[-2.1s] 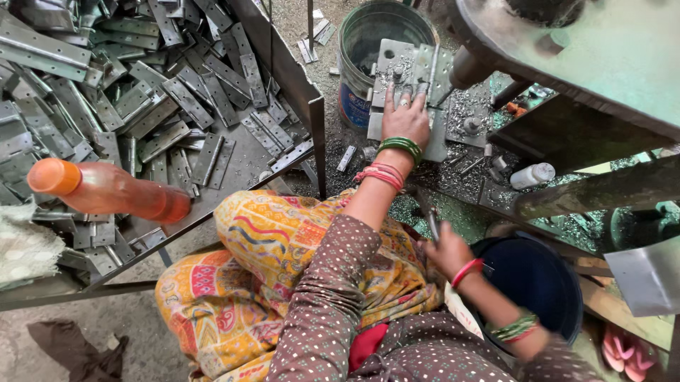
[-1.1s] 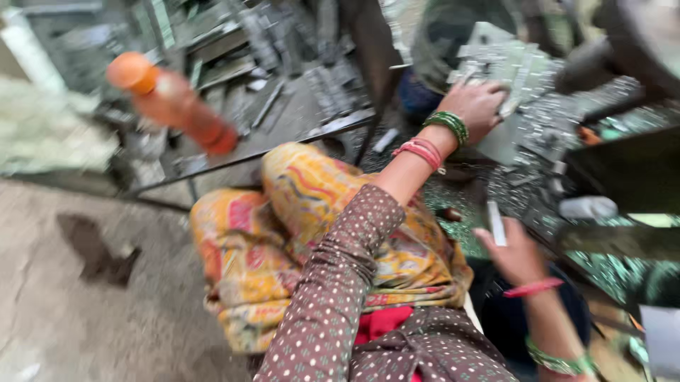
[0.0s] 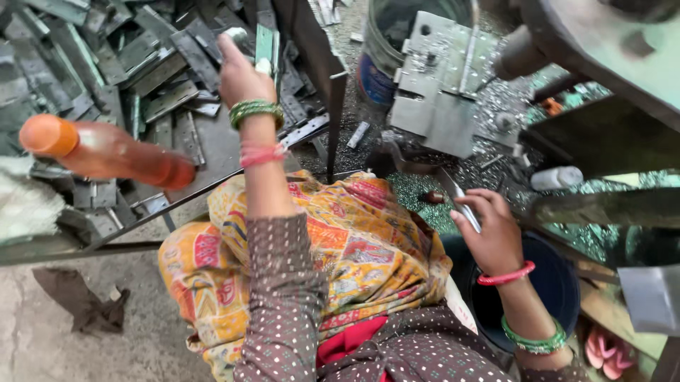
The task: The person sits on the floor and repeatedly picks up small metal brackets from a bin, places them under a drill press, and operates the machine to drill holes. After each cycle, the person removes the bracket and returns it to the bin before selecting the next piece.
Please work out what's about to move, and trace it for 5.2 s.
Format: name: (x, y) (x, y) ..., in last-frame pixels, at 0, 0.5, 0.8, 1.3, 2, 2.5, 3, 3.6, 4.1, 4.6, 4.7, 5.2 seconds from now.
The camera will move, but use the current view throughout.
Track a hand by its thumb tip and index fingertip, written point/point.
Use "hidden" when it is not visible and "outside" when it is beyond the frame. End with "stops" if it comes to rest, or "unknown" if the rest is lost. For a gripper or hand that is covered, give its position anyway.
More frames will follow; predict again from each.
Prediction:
steel hinge: (266, 51) (464, 127) (466, 118) (469, 110) (471, 98) (469, 97) (472, 97) (485, 70) (478, 61) (470, 126) (482, 145) (466, 123)
drill press metal lever: (459, 204) (476, 210) (470, 205) (450, 209) (458, 203) (456, 199) (448, 211) (459, 198) (449, 210) (472, 215) (472, 220) (470, 212)
left hand: (258, 63)/(234, 42) (454, 152)/(454, 118) (458, 142)/(458, 115) (459, 139)/(459, 114) (460, 133)/(459, 113) (458, 132)/(454, 108) (461, 127)/(459, 106) (468, 110)/(471, 93) (465, 95)/(466, 78) (467, 158)/(467, 140) (478, 164)/(481, 149) (459, 120)/(457, 110)
right hand: (455, 215)/(460, 202) (464, 215)/(471, 202) (461, 217)/(479, 190) (441, 235)/(466, 219) (443, 230)/(469, 221) (441, 225)/(469, 217) (437, 235)/(462, 227) (446, 227)/(471, 218) (438, 231)/(460, 226) (487, 208)/(510, 191) (489, 210)/(513, 194) (483, 214)/(500, 201)

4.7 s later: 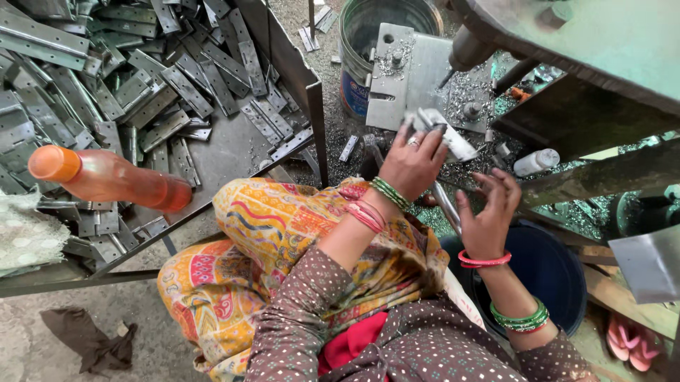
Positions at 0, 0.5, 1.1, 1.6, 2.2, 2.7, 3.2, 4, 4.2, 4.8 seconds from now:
steel hinge: (441, 133) (426, 116) (416, 109) (428, 105) (428, 92) (429, 89) (432, 86) (438, 60) (441, 53) (425, 49)
drill press metal lever: (444, 204) (442, 197) (441, 196) (438, 193) (434, 196) (437, 194) (439, 193) (432, 205) (433, 202) (425, 186)
left hand: (440, 150)/(440, 136) (419, 114)/(417, 106) (423, 127)/(398, 104) (424, 134)/(419, 115) (427, 120)/(419, 101) (425, 121)/(418, 102) (429, 126)/(422, 115) (432, 99)/(422, 89) (435, 97)/(431, 92) (239, 53)/(222, 48)
right hand: (458, 192)/(476, 173) (454, 196)/(466, 182) (454, 198)/(463, 185) (446, 206)/(457, 188) (426, 219)/(446, 205) (423, 219)/(446, 207) (428, 218)/(446, 203) (424, 222)/(443, 212) (426, 224)/(441, 216) (438, 202)/(442, 189)

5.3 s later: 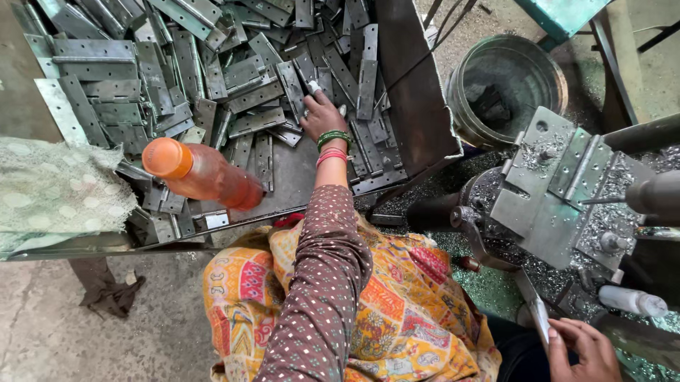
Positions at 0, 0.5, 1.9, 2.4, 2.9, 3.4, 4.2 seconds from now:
steel hinge: (305, 70) (312, 81) (572, 217) (570, 213) (569, 204) (576, 196) (586, 191)
drill press metal lever: (533, 302) (536, 301) (553, 306) (507, 291) (498, 290) (500, 292) (512, 285)
left hand: (331, 107)/(315, 96) (316, 106)/(305, 95) (546, 252)/(552, 222) (551, 237)/(553, 220) (546, 230)/(550, 214) (548, 223)/(547, 206) (560, 229)/(560, 209)
right hand: (554, 336)/(556, 327) (552, 325)/(555, 319) (558, 325)/(563, 317) (491, 318)/(517, 305) (482, 315)/(506, 304) (487, 307)/(510, 301) (491, 313)/(517, 313)

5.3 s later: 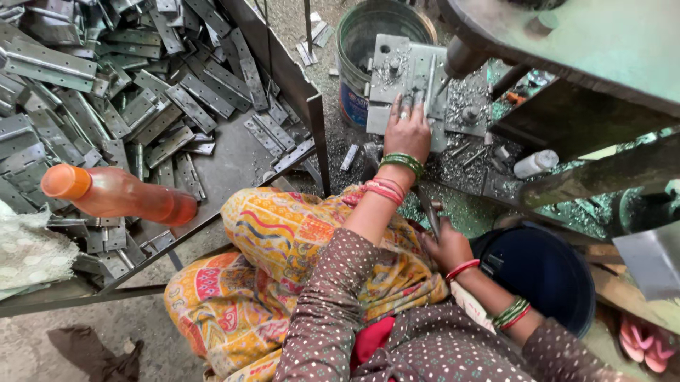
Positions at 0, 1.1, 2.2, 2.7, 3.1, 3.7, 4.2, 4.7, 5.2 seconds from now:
steel hinge: (428, 83) (427, 130) (383, 88) (428, 123) (426, 115) (423, 95) (427, 86) (425, 74) (421, 69)
drill press metal lever: (428, 210) (445, 198) (445, 201) (446, 202) (434, 213) (429, 213) (432, 201) (438, 197) (449, 202)
left hand: (427, 120)/(418, 109) (421, 161)/(422, 148) (406, 112)/(414, 96) (432, 149)/(412, 132) (418, 140)/(414, 121) (421, 122)/(414, 107) (423, 118)/(418, 107) (420, 113)/(415, 110) (400, 124)/(395, 115)
right hand: (420, 234)/(438, 223) (450, 195)/(471, 173) (456, 201)/(464, 186) (455, 201)/(461, 190) (426, 227)/(442, 210) (423, 231)/(440, 220) (426, 227)/(447, 216) (428, 224)/(452, 213) (444, 213)/(458, 192)

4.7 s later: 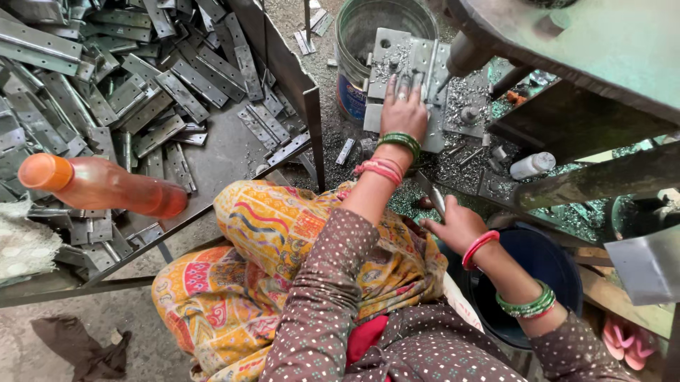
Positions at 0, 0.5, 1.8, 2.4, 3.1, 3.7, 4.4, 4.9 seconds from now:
drill press metal lever: (435, 197) (448, 199) (453, 199) (445, 171) stops
left hand: (420, 112)/(415, 108) (399, 122)/(395, 112) (277, 206)/(277, 197) (222, 195)/(222, 188) (237, 189)/(238, 184) (223, 206)/(217, 197) (232, 197)/(231, 189) (249, 202)/(237, 196)
right hand: (423, 225)/(448, 214) (440, 214)/(455, 193) (485, 204)/(475, 209) (442, 254)/(446, 246) (527, 278)/(523, 262) (456, 314)/(441, 289) outside outside

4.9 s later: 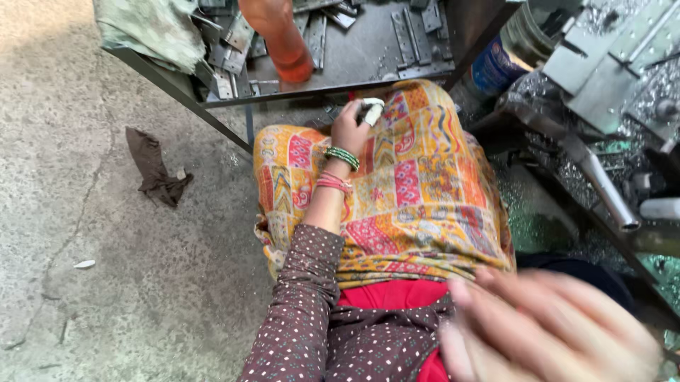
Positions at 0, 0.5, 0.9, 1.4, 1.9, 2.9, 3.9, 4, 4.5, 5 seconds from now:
bent wire hook: hidden outside outside (377, 31) (365, 54) hidden outside outside outside outside
left hand: (372, 111)/(363, 101) (374, 112)/(368, 103) (373, 109)/(366, 100) (354, 103)/(362, 97) (365, 108)/(360, 97) outside (362, 56)/(354, 49) (352, 1)/(348, 23) outside (342, 71)/(335, 72)
right hand: (459, 286)/(438, 277) outside outside (382, 31)/(383, 28) (388, 60)/(377, 54) outside outside outside outside outside

